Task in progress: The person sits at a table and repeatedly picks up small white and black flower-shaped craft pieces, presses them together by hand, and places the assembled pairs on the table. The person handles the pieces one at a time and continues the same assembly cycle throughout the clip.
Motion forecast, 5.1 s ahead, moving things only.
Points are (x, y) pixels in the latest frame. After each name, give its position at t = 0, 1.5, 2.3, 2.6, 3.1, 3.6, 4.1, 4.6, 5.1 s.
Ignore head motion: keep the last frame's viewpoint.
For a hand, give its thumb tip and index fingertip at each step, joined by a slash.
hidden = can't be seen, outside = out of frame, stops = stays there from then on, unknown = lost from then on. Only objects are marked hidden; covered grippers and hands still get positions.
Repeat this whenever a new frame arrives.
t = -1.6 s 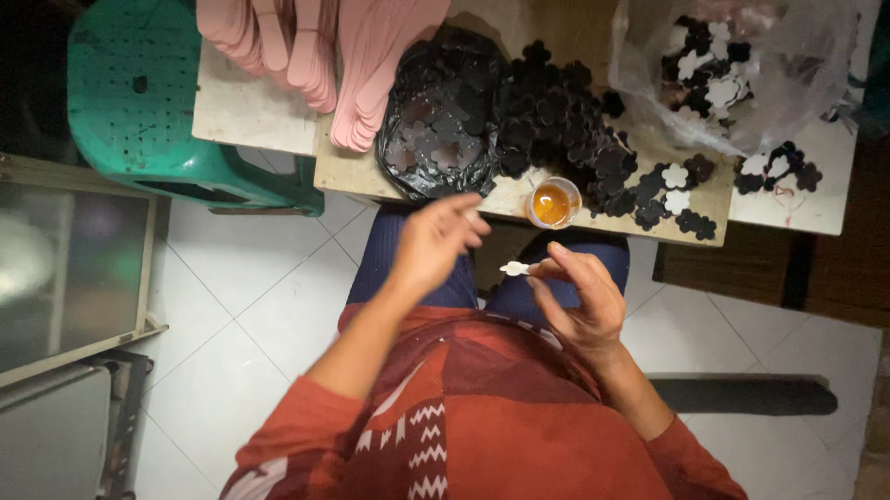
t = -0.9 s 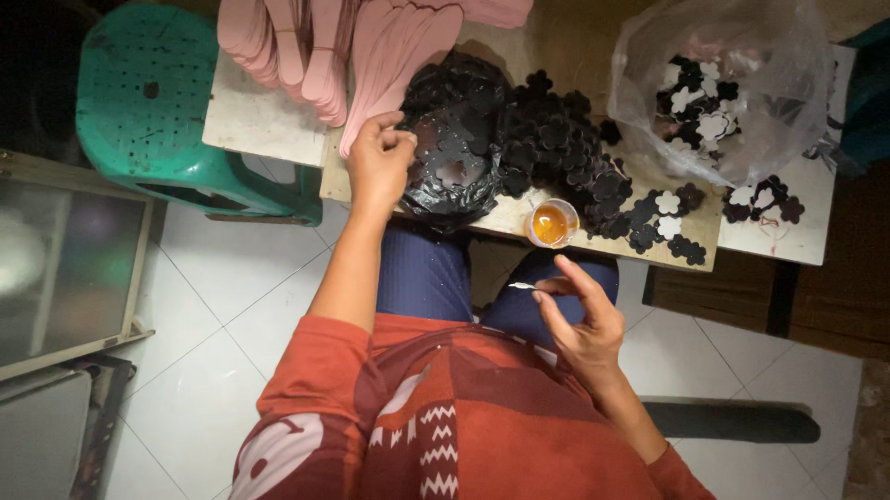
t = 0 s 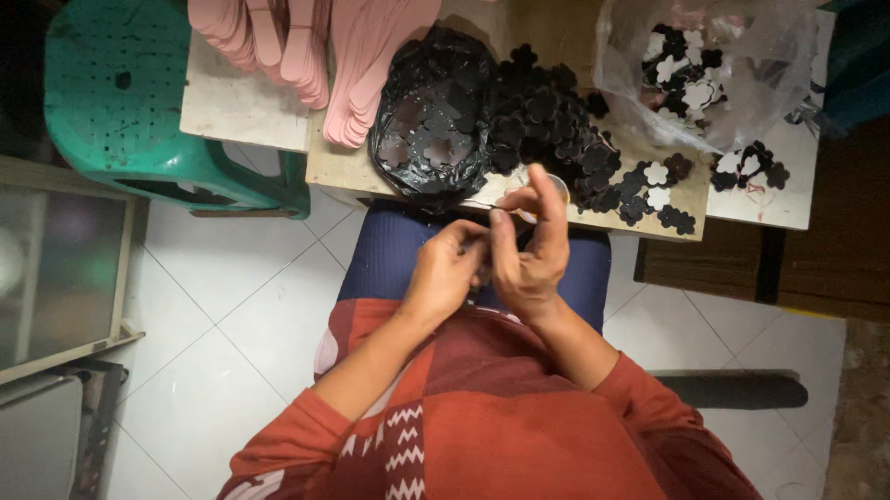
small black-and-white flower piece: (477, 210) (496, 267) (488, 269) (487, 268) (489, 263) stops
left hand: (485, 242)/(489, 242) (464, 243)/(481, 226) (473, 249)/(483, 229) (486, 262)/(480, 227) (483, 260)/(472, 222) (486, 266)/(468, 223) (484, 266)/(469, 229) (484, 266)/(476, 235) (489, 268)/(481, 235)
right hand: (501, 212)/(540, 170) (519, 258)/(539, 200) (507, 259)/(530, 202) (504, 260)/(528, 205) (502, 265)/(520, 213) (505, 266)/(523, 214) (503, 268)/(522, 215) (508, 264)/(528, 214) (510, 264)/(529, 215)

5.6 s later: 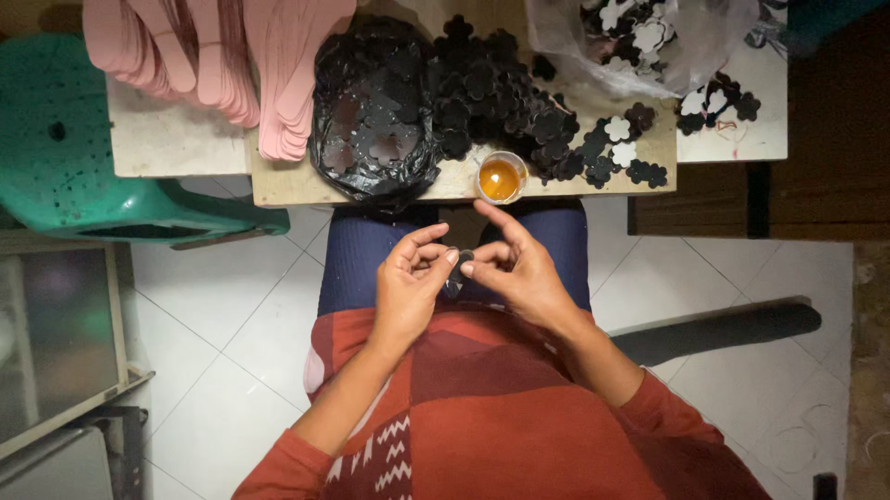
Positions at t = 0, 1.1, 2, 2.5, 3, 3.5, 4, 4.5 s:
small black-and-white flower piece: (460, 264) (546, 136) hidden hidden hidden hidden hidden hidden
larger dark flower piece: (460, 265) (545, 138) hidden hidden hidden hidden hidden hidden
small black-and-white flower piece: (617, 129) (617, 129) (617, 129) (629, 130) (526, 215) (472, 242) (462, 245) (459, 249)
left hand: (452, 257)/(445, 230) (454, 233)/(449, 209) (458, 248)/(456, 226) (462, 251)/(461, 231) (498, 249)/(494, 219) (447, 242)/(460, 232) (447, 248)/(448, 214) (442, 256)/(440, 214)
right hand: (467, 269)/(477, 205) (546, 140)/(587, 92) (616, 130)/(638, 110) (644, 126)/(659, 105) (564, 216)/(586, 176) (495, 249)/(514, 213) (484, 258)/(470, 243) (484, 263)/(458, 246)

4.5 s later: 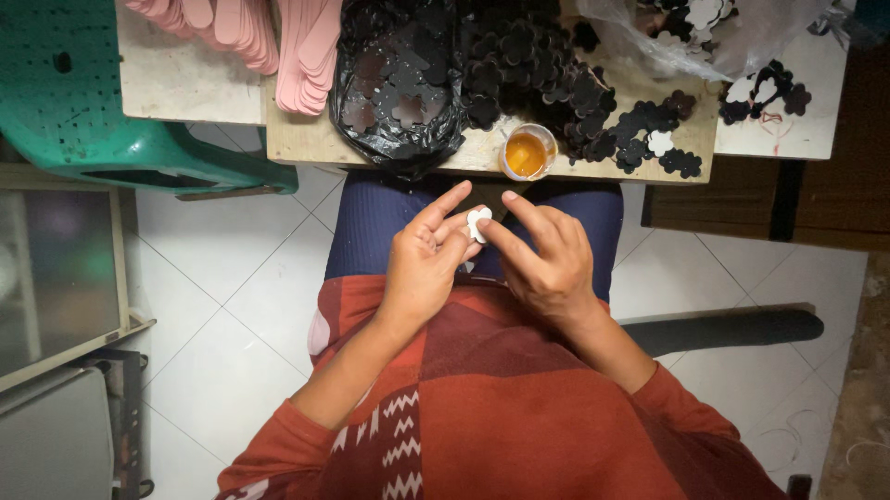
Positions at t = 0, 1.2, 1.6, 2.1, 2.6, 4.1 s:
small black-and-white flower piece: (478, 224) (479, 228) (486, 239) (484, 239) (502, 228) (504, 224)
left hand: (464, 229)/(466, 185) (461, 231)/(461, 186) (467, 238)/(465, 192) (465, 229)/(467, 193) (384, 70)/(365, 35) (382, 88)/(377, 76)
right hand: (509, 240)/(485, 220) (603, 203)/(637, 174) (500, 235)/(540, 178) (499, 238)/(531, 170) (518, 231)/(555, 171) (519, 233)/(551, 175)

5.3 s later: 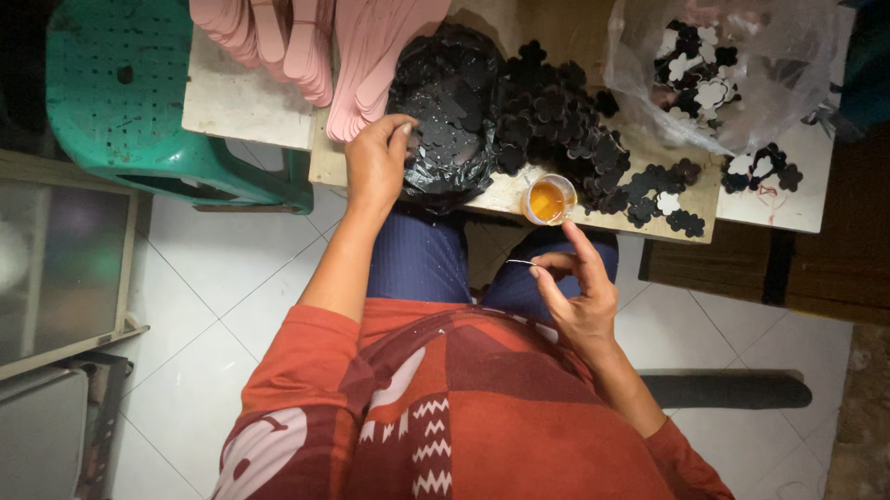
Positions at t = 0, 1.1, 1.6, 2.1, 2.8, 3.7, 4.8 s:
small black-and-white flower piece: (520, 262) (525, 268) (516, 280) (516, 273) (501, 270) (498, 266) (500, 277)
larger dark flower piece: (413, 137) (497, 271) (502, 278) (499, 267) (498, 268) (496, 266) (499, 278)
left hand: (411, 119)/(413, 111) (493, 271)/(502, 254) (485, 263)/(510, 265) (480, 262)/(502, 257) (479, 260)/(504, 256) (492, 271)/(497, 252) (494, 271)/(495, 253)
right hand: (536, 270)/(570, 222) (543, 273)/(568, 219) (537, 285)/(557, 230) (533, 279)/(554, 230) (521, 275)/(545, 230) (527, 269)/(552, 224) (516, 281)/(539, 231)

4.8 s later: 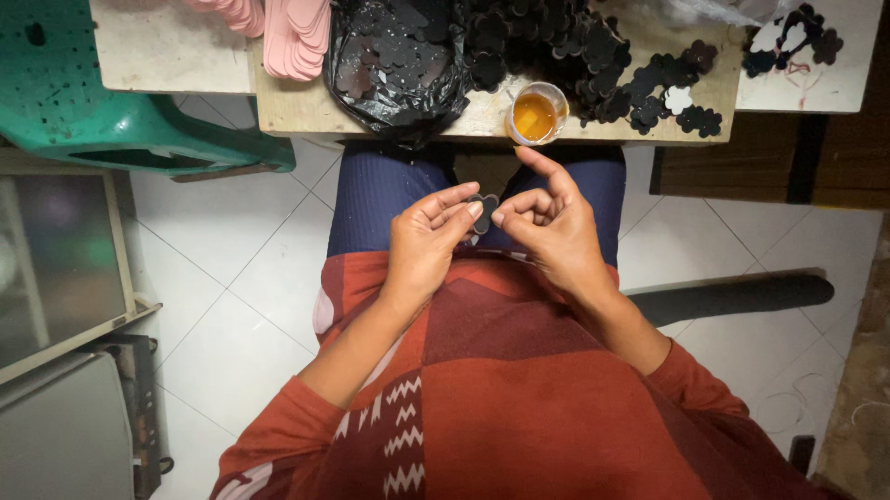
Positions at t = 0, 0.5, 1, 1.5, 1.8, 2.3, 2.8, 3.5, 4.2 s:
small black-and-white flower piece: (483, 212) (482, 213) (489, 218) (500, 212) (495, 232) (484, 249) (477, 250) (502, 101) hidden
larger dark flower piece: (483, 214) (482, 215) (489, 219) (498, 210) (493, 230) (482, 247) (477, 250) (502, 101) hidden
left hand: (475, 207)/(476, 186) (478, 208)/(474, 183) (483, 215)/(481, 189) (492, 226)/(484, 186) (487, 245)/(484, 210) (480, 258)/(476, 224) (479, 262)/(478, 228) (498, 111)/(474, 54) (503, 4)/outside
right hand: (501, 215)/(523, 153) (500, 214)/(518, 153) (503, 220)/(523, 157) (511, 218)/(535, 162) (506, 244)/(532, 184) (511, 251)/(531, 197) (493, 267)/(513, 205) (585, 187)/(597, 150) (670, 128)/(723, 101)

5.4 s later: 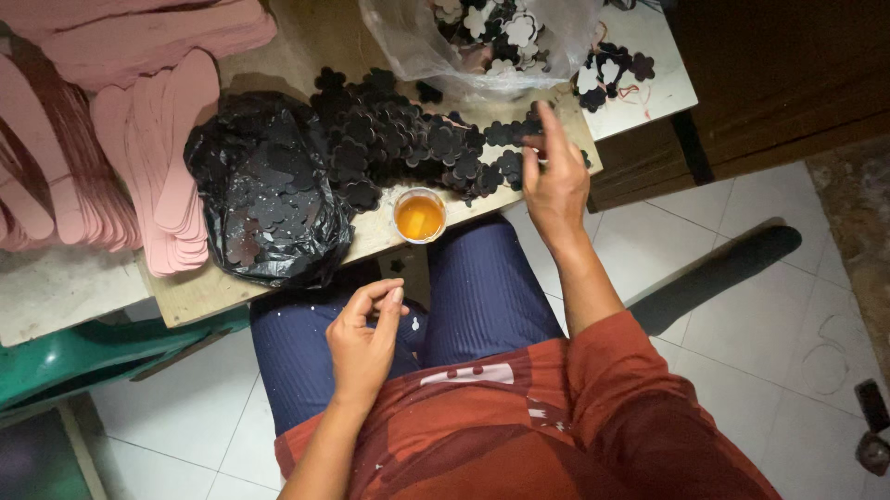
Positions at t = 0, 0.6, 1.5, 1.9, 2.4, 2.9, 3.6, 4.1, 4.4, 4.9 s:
small black-and-white flower piece: hidden hidden (441, 305) (393, 348) (379, 345) (376, 338) (374, 319) (369, 322) (378, 332) (391, 361)
left hand: (397, 293)/(397, 282) (398, 294)/(398, 283) (443, 339)/(421, 298) (352, 337)/(369, 325) (372, 335)/(375, 330) (365, 330)/(369, 322) (358, 323)/(370, 298) (358, 326)/(367, 306) (371, 345)/(339, 302) (383, 365)/(357, 317)
right hand: (527, 147)/(543, 102) (502, 148)/(496, 96) (460, 310)/(500, 289) (411, 344)/(422, 283) (396, 274)/(405, 238) (383, 261)/(403, 231) (403, 277)/(426, 248) (427, 303)/(439, 284) (446, 364)/(426, 347) (421, 373)/(402, 366)

